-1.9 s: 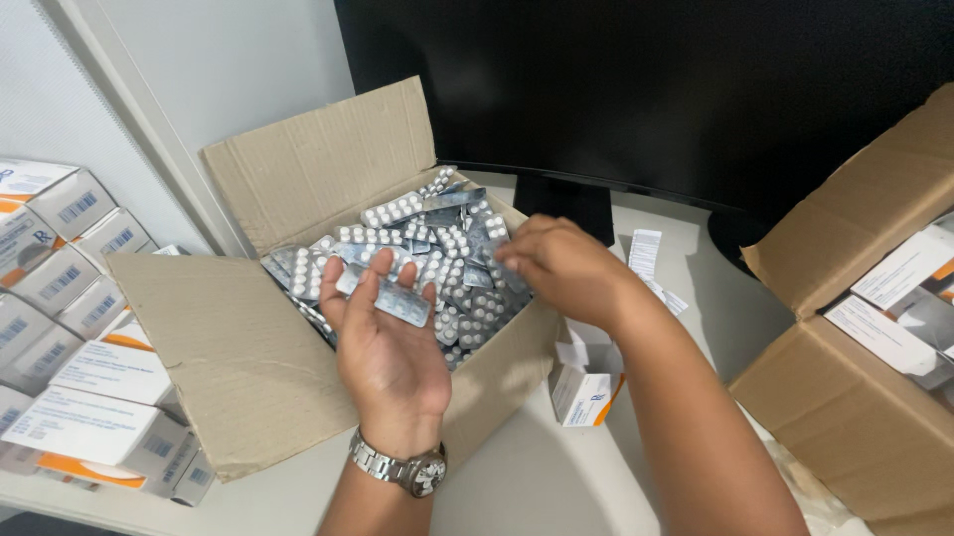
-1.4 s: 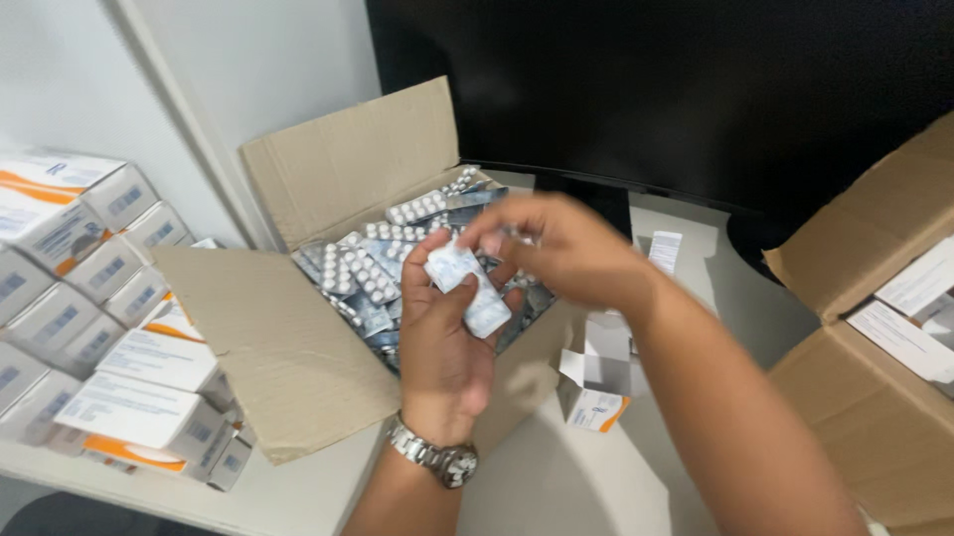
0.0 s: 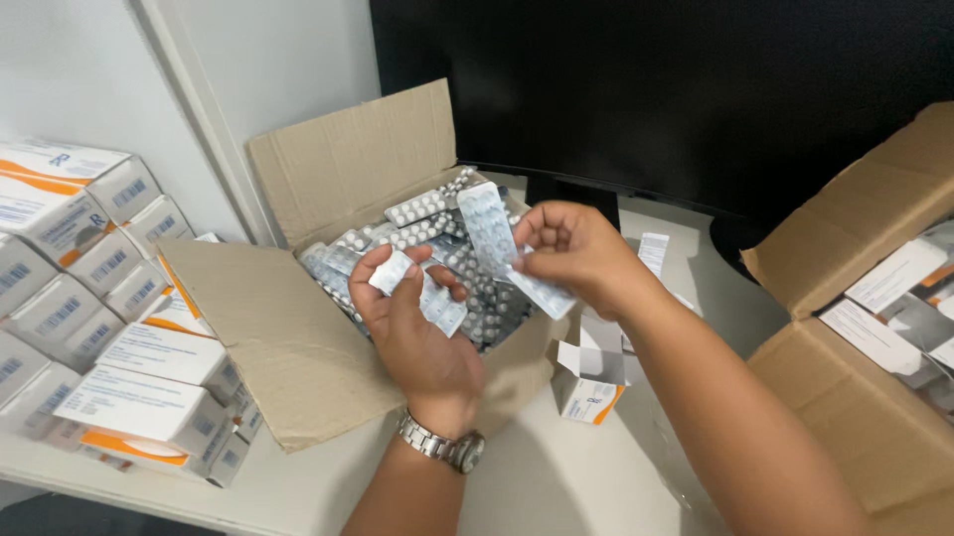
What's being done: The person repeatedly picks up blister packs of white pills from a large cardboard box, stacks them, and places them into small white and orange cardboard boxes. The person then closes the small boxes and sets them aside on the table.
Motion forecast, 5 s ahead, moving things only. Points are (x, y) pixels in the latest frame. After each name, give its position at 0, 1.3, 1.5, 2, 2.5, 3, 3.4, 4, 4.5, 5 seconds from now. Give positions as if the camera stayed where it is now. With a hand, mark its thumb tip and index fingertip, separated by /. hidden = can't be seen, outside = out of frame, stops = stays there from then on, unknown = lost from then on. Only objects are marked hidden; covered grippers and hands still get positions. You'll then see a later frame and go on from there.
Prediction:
stack of pill blister packs: (420, 293) (487, 290) (524, 282) (540, 307) (544, 336) (440, 293) (489, 298) (515, 310) (582, 342) (474, 299)
left hand: (413, 272)/(388, 249) (490, 265)/(480, 232) (542, 284)/(515, 236) (560, 290)/(560, 256) (565, 326)/(584, 302) (400, 280)/(393, 244) (458, 265)/(478, 238) (548, 300)/(521, 273) (609, 374)/(613, 352) (426, 279)/(458, 247)
right hand: (519, 264)/(517, 243) (557, 286)/(564, 258) (547, 278)/(559, 261) (556, 187)/(560, 176) (424, 320)/(402, 283) (544, 237)/(536, 231) (543, 261)/(547, 259) (472, 238)/(463, 222) (413, 329)/(402, 313) (546, 331)/(544, 332)

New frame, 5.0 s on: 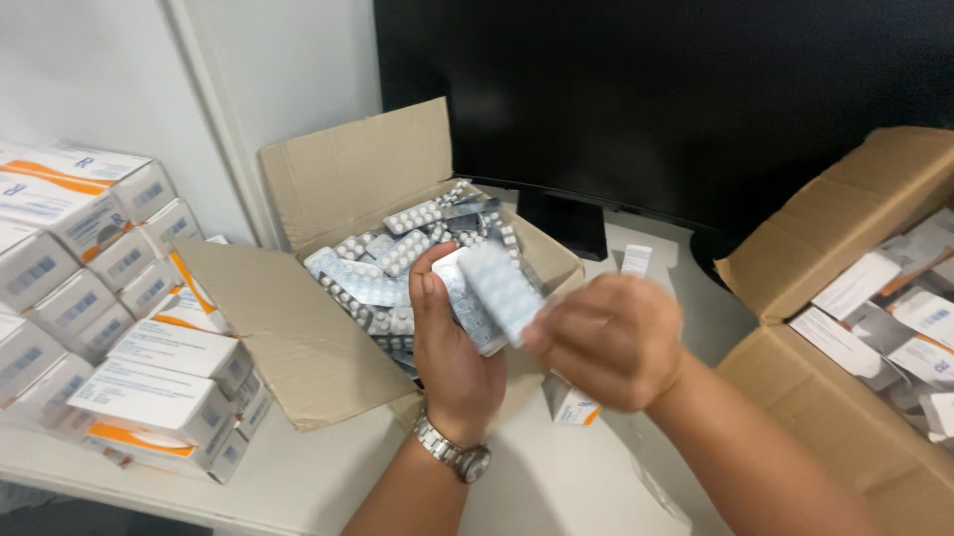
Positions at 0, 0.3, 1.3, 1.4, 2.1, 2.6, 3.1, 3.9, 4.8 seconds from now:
stack of pill blister packs: (468, 302) (484, 301) (570, 352) (561, 348) (510, 308) (553, 317) (571, 332) (492, 307) (578, 344)
left hand: (424, 282)/(454, 254) (435, 275)/(465, 247) (608, 379)/(607, 355) (592, 363)/(590, 337) (466, 269)/(513, 248) (564, 321)/(547, 275) (592, 340)/(588, 292) (458, 278)/(477, 254) (600, 352)/(594, 321)
right hand: (536, 331)/(535, 330) (520, 343)/(512, 341) (393, 312)/(404, 279) (406, 300)/(416, 282) (510, 256)/(504, 239) (496, 223)/(487, 210) (438, 324)/(434, 306) (534, 299)/(555, 301) (525, 231)/(503, 207)

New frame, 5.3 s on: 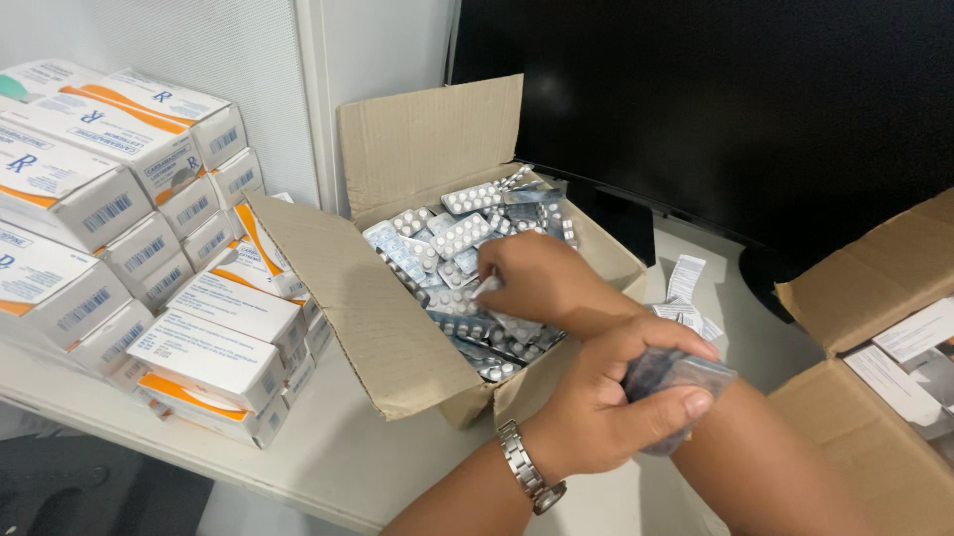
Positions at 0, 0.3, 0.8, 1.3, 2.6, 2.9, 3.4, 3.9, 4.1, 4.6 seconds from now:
stack of pill blister packs: (674, 390) (636, 361) (559, 304) (578, 298) (610, 335) (573, 311) (584, 309) (604, 320) (632, 351) (701, 467)
left hand: (697, 402)/(697, 367) (656, 358)/(646, 319) (551, 275)/(544, 245) (551, 276)/(545, 248) (633, 334)/(607, 279) (596, 306)/(564, 262) (601, 308)/(569, 259) (641, 339)/(594, 262) (656, 369)/(633, 304) (674, 487)/(716, 437)
right hand: (483, 304)/(485, 276) (566, 217)/(565, 205) (606, 255)/(588, 240) (604, 269)/(604, 209) (520, 195)/(510, 179) (615, 237)/(598, 209) (624, 321)/(621, 272) (643, 350)/(628, 281) (668, 372)/(667, 295) (687, 474)/(671, 420)

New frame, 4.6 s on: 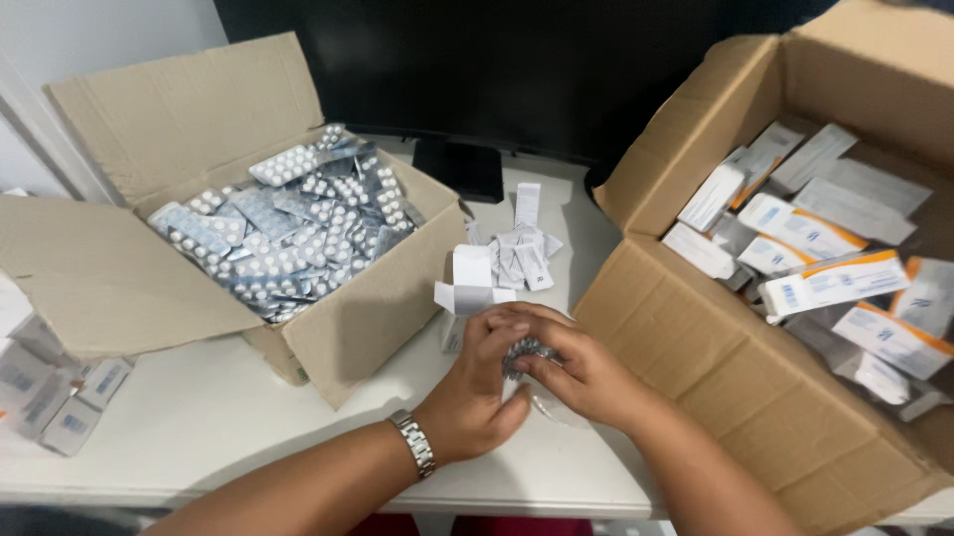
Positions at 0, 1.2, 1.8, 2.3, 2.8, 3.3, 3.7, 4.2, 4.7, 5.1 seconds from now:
stack of pill blister packs: (528, 356) (478, 370) (473, 375) (481, 378) (525, 323) (482, 256) (489, 270) (473, 290) (461, 290) (458, 291)
small white and orange box: (471, 302) (471, 302) (471, 302) (471, 302) (471, 302) (461, 312) (468, 324) (464, 326) (459, 306) (458, 296)
left hand: (519, 382)/(523, 322) (479, 399)/(456, 304) (488, 406)/(459, 300) (495, 409)/(458, 309) (473, 379)/(404, 300) (477, 328)/(438, 255) (473, 331)/(458, 270) (475, 332)/(457, 285) (466, 320)/(449, 277) (461, 314)/(443, 274)
right hand: (521, 366)/(496, 323) (466, 403)/(459, 337) (475, 414)/(464, 330) (460, 406)/(456, 348) (520, 330)/(518, 278) (474, 245)/(481, 205) (474, 268)/(474, 228) (444, 308)/(443, 267) (519, 242)/(507, 226) (521, 288)/(521, 239)

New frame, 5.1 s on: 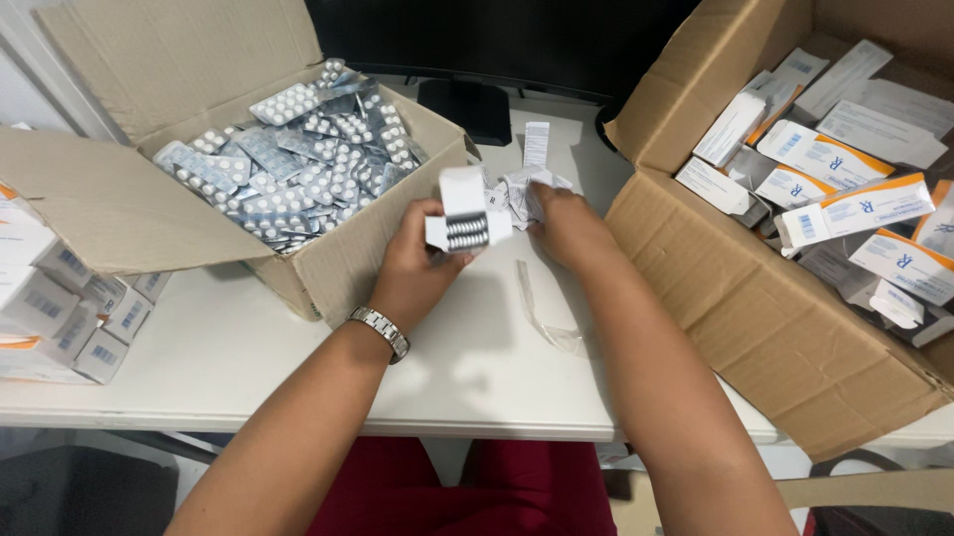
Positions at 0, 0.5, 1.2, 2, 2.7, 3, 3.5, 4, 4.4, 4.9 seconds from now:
small white and orange box: (467, 231) (475, 237) (473, 241) (467, 239) (465, 236) (461, 237) (472, 241) (476, 255) stops
folded paper leaflet: (529, 194) (514, 173) (480, 214) (473, 209) hidden hidden hidden hidden hidden hidden
left hand: (471, 253)/(451, 213) (475, 262)/(457, 220) (482, 268)/(462, 220) (479, 258)/(457, 216) (474, 253)/(451, 211) (473, 255)/(446, 208) (478, 256)/(459, 211) (479, 270)/(453, 218) stops
right hand: (530, 230)/(530, 179) (549, 175)/(524, 156) (505, 223)/(476, 196) (499, 212)/(478, 197) (509, 222)/(473, 203) (503, 222)/(470, 213) (505, 211)/(496, 182) (484, 228)/(472, 217) (478, 233)/(473, 224) (474, 242)/(478, 236)

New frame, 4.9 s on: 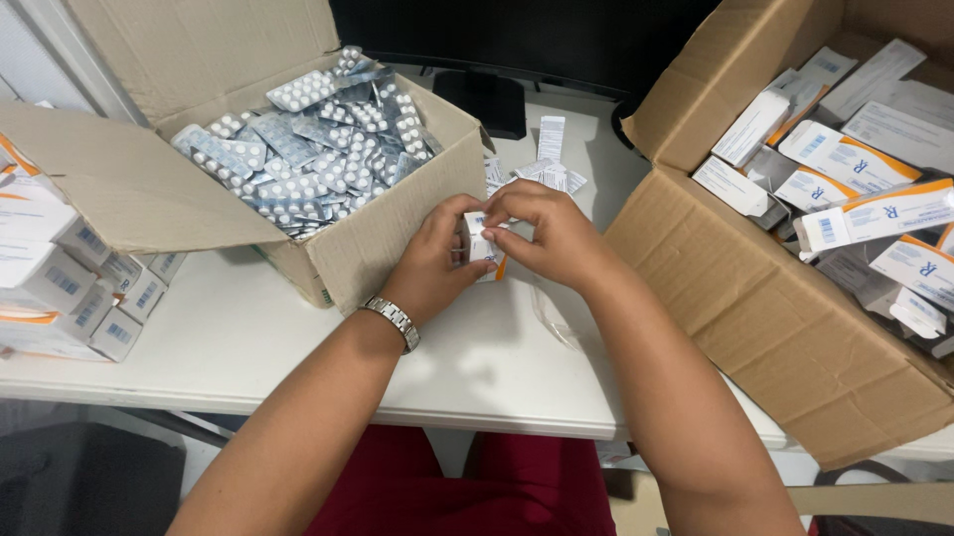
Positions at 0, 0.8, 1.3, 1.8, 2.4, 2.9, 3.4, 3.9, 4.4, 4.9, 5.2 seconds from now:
small white and orange box: (484, 244) (492, 233) outside (26, 175) (60, 156) hidden hidden hidden hidden (42, 161) (42, 161)
small white and orange box: (876, 216) (876, 216) (876, 216) (876, 216) (876, 216) (876, 216) (876, 216) (838, 137) (894, 138) (527, 223) (513, 213)
left hand: (491, 268)/(478, 207) (486, 241)/(489, 209) outside outside/(45, 157) (3, 160)/(37, 139) outside (450, 135)/(469, 127) (601, 244)/(598, 242) (542, 232)/(541, 221) (469, 170)/(469, 149) (493, 188)/(498, 177)
right hand: (487, 234)/(491, 229) (521, 207)/(514, 188) (501, 212)/(494, 201) (491, 231)/(481, 219) (490, 235)/(475, 220) (545, 185)/(536, 174) (566, 166)/(568, 159) (836, 163)/(813, 114) (876, 188)/(877, 123) (529, 248)/(520, 194) (524, 240)/(516, 194)

